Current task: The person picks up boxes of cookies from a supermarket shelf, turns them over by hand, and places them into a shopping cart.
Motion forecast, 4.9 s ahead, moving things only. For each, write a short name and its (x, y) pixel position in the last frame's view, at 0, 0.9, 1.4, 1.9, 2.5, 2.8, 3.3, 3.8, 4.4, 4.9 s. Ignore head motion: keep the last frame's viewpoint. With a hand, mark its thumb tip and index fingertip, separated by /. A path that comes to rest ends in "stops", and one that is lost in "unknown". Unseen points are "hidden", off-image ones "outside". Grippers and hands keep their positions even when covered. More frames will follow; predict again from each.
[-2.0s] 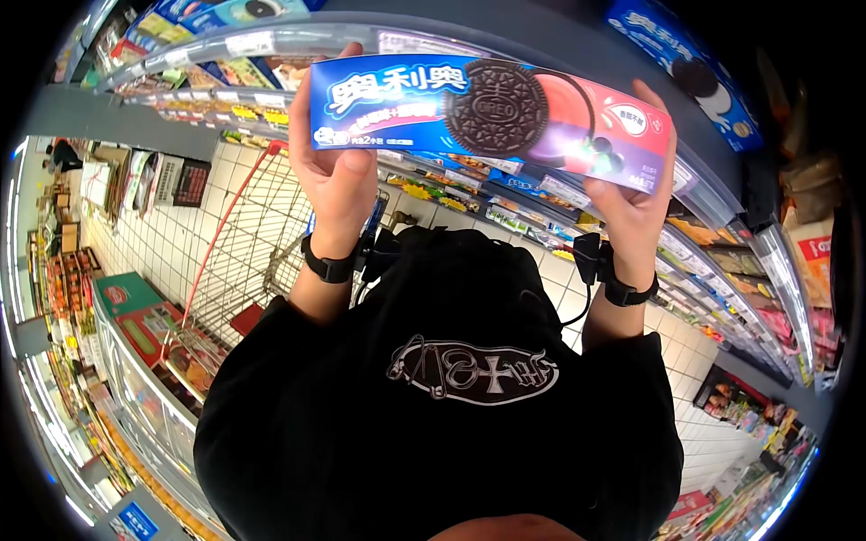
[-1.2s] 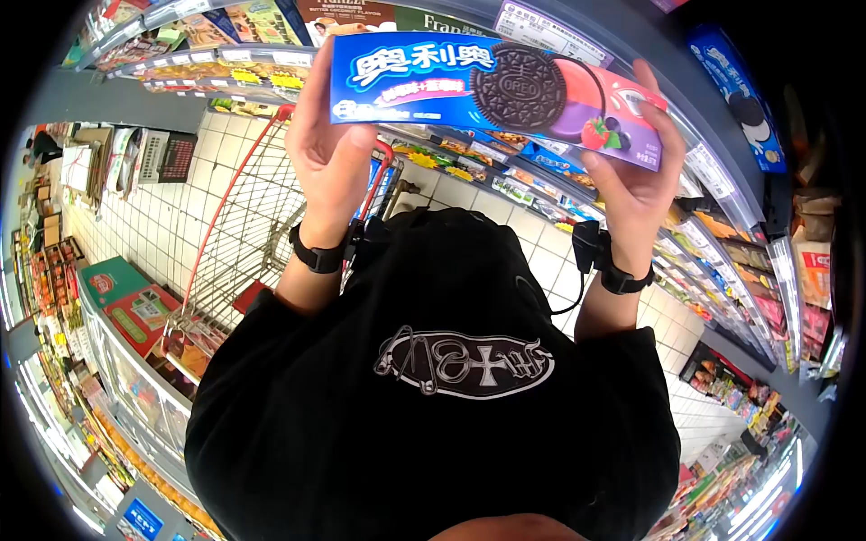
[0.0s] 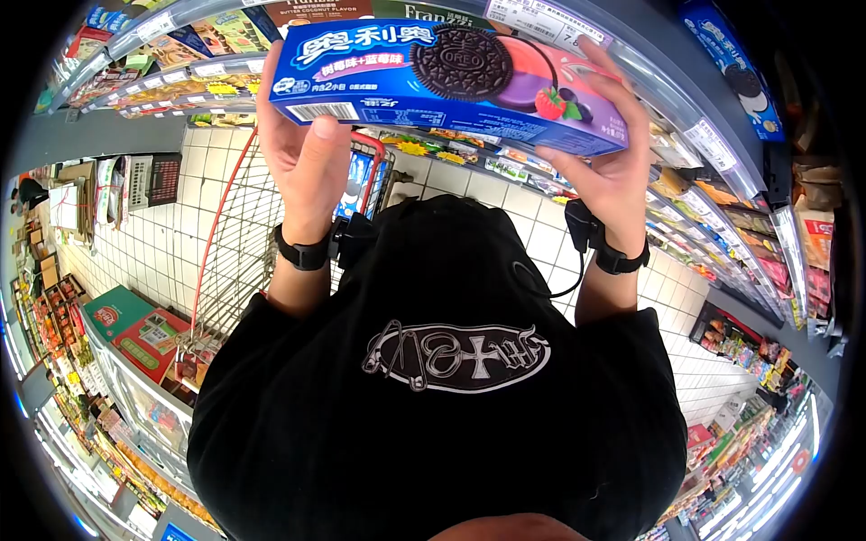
blue and pink-purple Oreo cookie box: (453, 81) (457, 115) (543, 144) (491, 119) (492, 107) (495, 109) (491, 113) (492, 114) (500, 124) (495, 112)
left hand: (326, 122)/(281, 50) (444, 152)/(451, 93) (454, 205)/(466, 116) (360, 118)/(372, 76) (349, 155)/(335, 71) (361, 162)/(349, 65) (355, 156)/(349, 72) (355, 156)/(355, 79) (362, 161)/(359, 84) (334, 140)/(329, 77)
right hand: (539, 152)/(582, 71) (530, 169)/(527, 73) (625, 126)/(640, 74) (589, 156)/(610, 78) (590, 143)/(633, 76) (592, 148)/(633, 82) (588, 159)/(631, 90) (590, 161)/(626, 91) (585, 161)/(632, 89) (602, 161)/(623, 118)

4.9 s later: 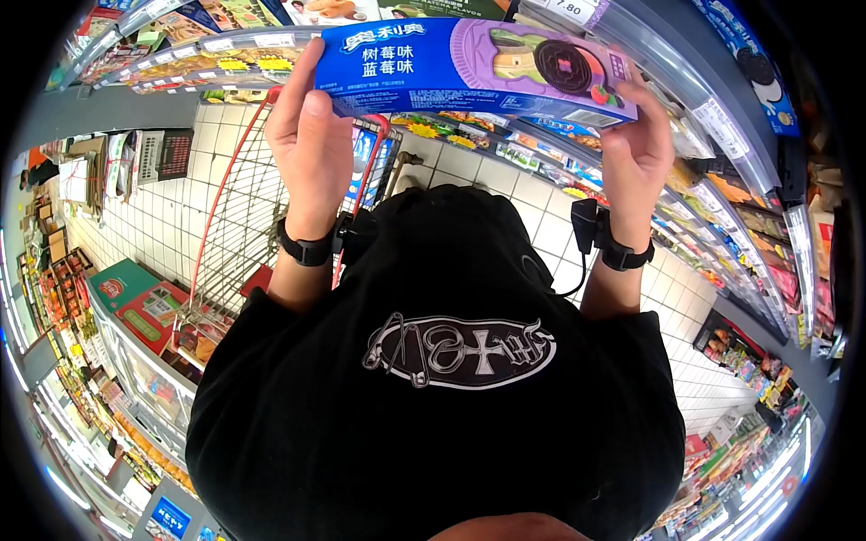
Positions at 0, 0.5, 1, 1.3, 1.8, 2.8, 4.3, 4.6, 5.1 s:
blue and pink-purple Oreo cookie box: (476, 69) (469, 68) (459, 101) (455, 108) (461, 120) (431, 133) (297, 161) (319, 155) (329, 156)
left hand: (310, 97)/(313, 40) (309, 85)/(315, 40) (347, 75)/(382, 72) (359, 77)/(385, 70) (397, 91)/(407, 75) (367, 72)/(390, 62) (280, 184)/(280, 188) (301, 171)/(306, 175) (313, 172)/(318, 178)
right hand: (598, 128)/(621, 83) (571, 127)/(633, 58) (503, 163)/(534, 54) (477, 162)/(496, 56) (471, 176)/(495, 76) (455, 190)/(450, 106) (286, 149)/(290, 137) (307, 141)/(305, 127) (319, 139)/(317, 127)

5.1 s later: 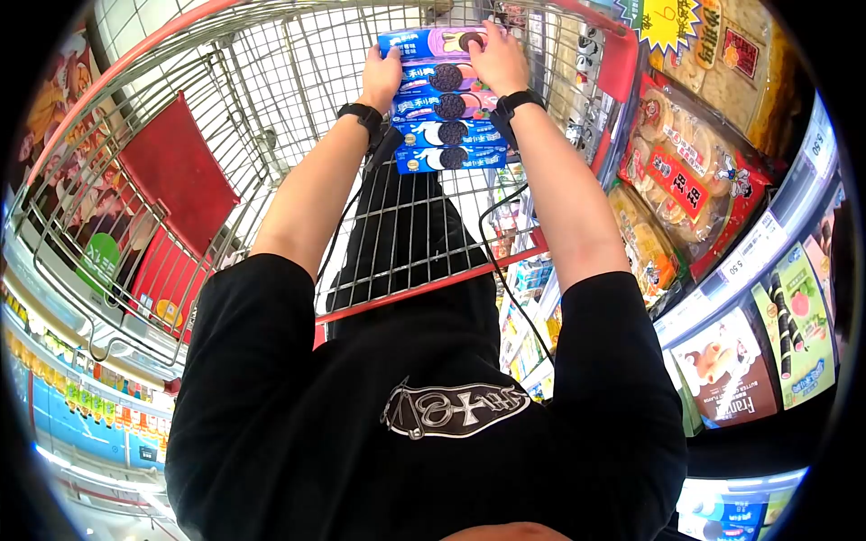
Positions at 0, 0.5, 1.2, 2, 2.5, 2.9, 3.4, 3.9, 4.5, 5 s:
blue and pink-purple Oreo cookie box: (433, 45) (443, 48) (500, 149) stops
blue and pink-purple Oreo cookie box: hidden hidden (668, 499) (663, 494) (663, 490) (635, 499) (635, 503) (608, 511) (606, 499) (604, 497)
left hand: (398, 48)/(386, 47) (379, 47)/(363, 47) (613, 487)/(620, 487) (661, 498)/(702, 501) (673, 487)/(706, 489) (635, 504)/(661, 508) (639, 503)/(653, 515) (620, 525)/(645, 519) (607, 524)/(647, 508) (598, 524)/(641, 506)
right hand: (472, 43)/(488, 23) (500, 64)/(511, 39) (603, 488)/(613, 486) (651, 494)/(664, 489) (640, 502)/(656, 496) (619, 496)/(629, 501) (616, 492)/(625, 504) (589, 506)/(609, 510) (585, 493)/(609, 499) (582, 496)/(606, 493)

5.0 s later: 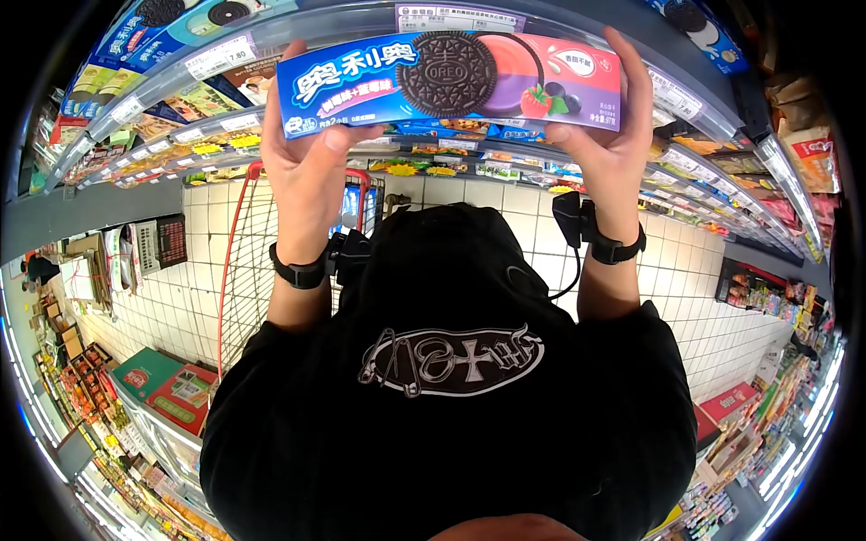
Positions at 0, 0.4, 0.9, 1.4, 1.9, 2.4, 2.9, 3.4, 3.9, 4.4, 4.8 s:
blue and pink-purple Oreo cookie box: (451, 80) (434, 86) (425, 82) (377, 96) (454, 99) (434, 116) (437, 96) (440, 112) (437, 101) (437, 95) (438, 95)
left hand: (338, 125)/(304, 52) (303, 113)/(311, 79) (289, 127)/(295, 76) (430, 154)/(401, 86) (388, 164)/(387, 91) (300, 116)/(300, 71) (318, 135)/(293, 72) (317, 138)/(314, 73) (302, 119)/(304, 69) (331, 131)/(309, 70) (351, 137)/(318, 76)
right hand: (544, 125)/(610, 37) (563, 113)/(579, 44) (545, 130)/(576, 39) (482, 210)/(474, 82) (548, 103)/(567, 24) (539, 110)/(547, 54) (562, 107)/(566, 47) (565, 118)/(559, 64) (546, 142)/(571, 49) (543, 126)/(569, 50) (550, 127)/(570, 55)

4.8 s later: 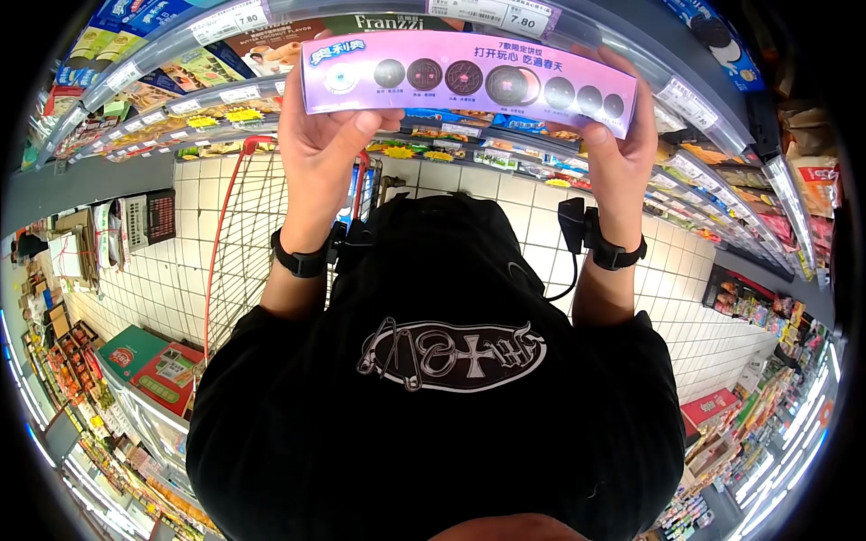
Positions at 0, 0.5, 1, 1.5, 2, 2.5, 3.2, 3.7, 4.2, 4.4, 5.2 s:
blue and pink-purple Oreo cookie box: (468, 76) (460, 87) (450, 93) (457, 72) (453, 90) (450, 84) (446, 85) (438, 96) (444, 93) (451, 92) (496, 138)
left hand: (372, 110)/(339, 44) (351, 114)/(337, 65) (367, 120)/(314, 52) (335, 120)/(316, 66) (304, 114)/(312, 74) (337, 122)/(304, 55) (327, 113)/(291, 54) (306, 111)/(285, 59) (322, 126)/(301, 56) (321, 126)/(299, 58) (402, 112)/(412, 92)
right hand: (581, 122)/(604, 53) (549, 152)/(594, 65) (534, 157)/(579, 62) (565, 117)/(617, 53) (553, 128)/(611, 55) (542, 126)/(597, 53) (542, 133)/(595, 58) (535, 150)/(588, 73) (544, 146)/(590, 64) (555, 145)/(598, 61) (522, 203)/(565, 96)

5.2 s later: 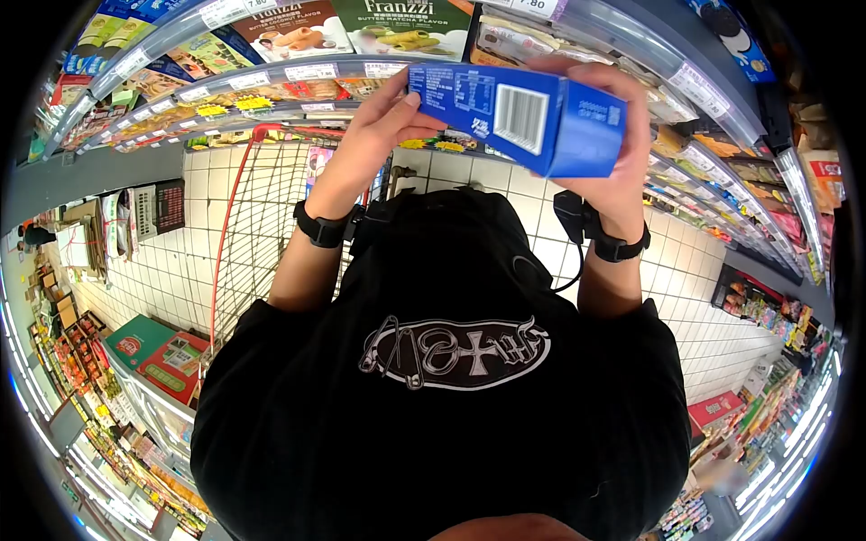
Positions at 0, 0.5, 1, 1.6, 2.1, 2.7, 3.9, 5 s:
blue and pink-purple Oreo cookie box: (507, 116) (507, 124) (513, 120) (373, 168) (299, 202) (293, 180) (303, 179) hidden
left hand: (412, 92)/(423, 74) (441, 109)/(439, 85) (454, 115)/(450, 89) (367, 212)/(369, 168) (310, 226)/(291, 220) (301, 195)/(286, 196) (300, 205)/(308, 209) (301, 55)/(293, 26)
right hand: (534, 178)/(576, 70) (507, 170)/(532, 77) (516, 160)/(535, 79) (390, 177)/(344, 133) (291, 185)/(288, 175) (288, 168)/(284, 154) (291, 167)/(290, 155) (581, 64)/(560, 33)

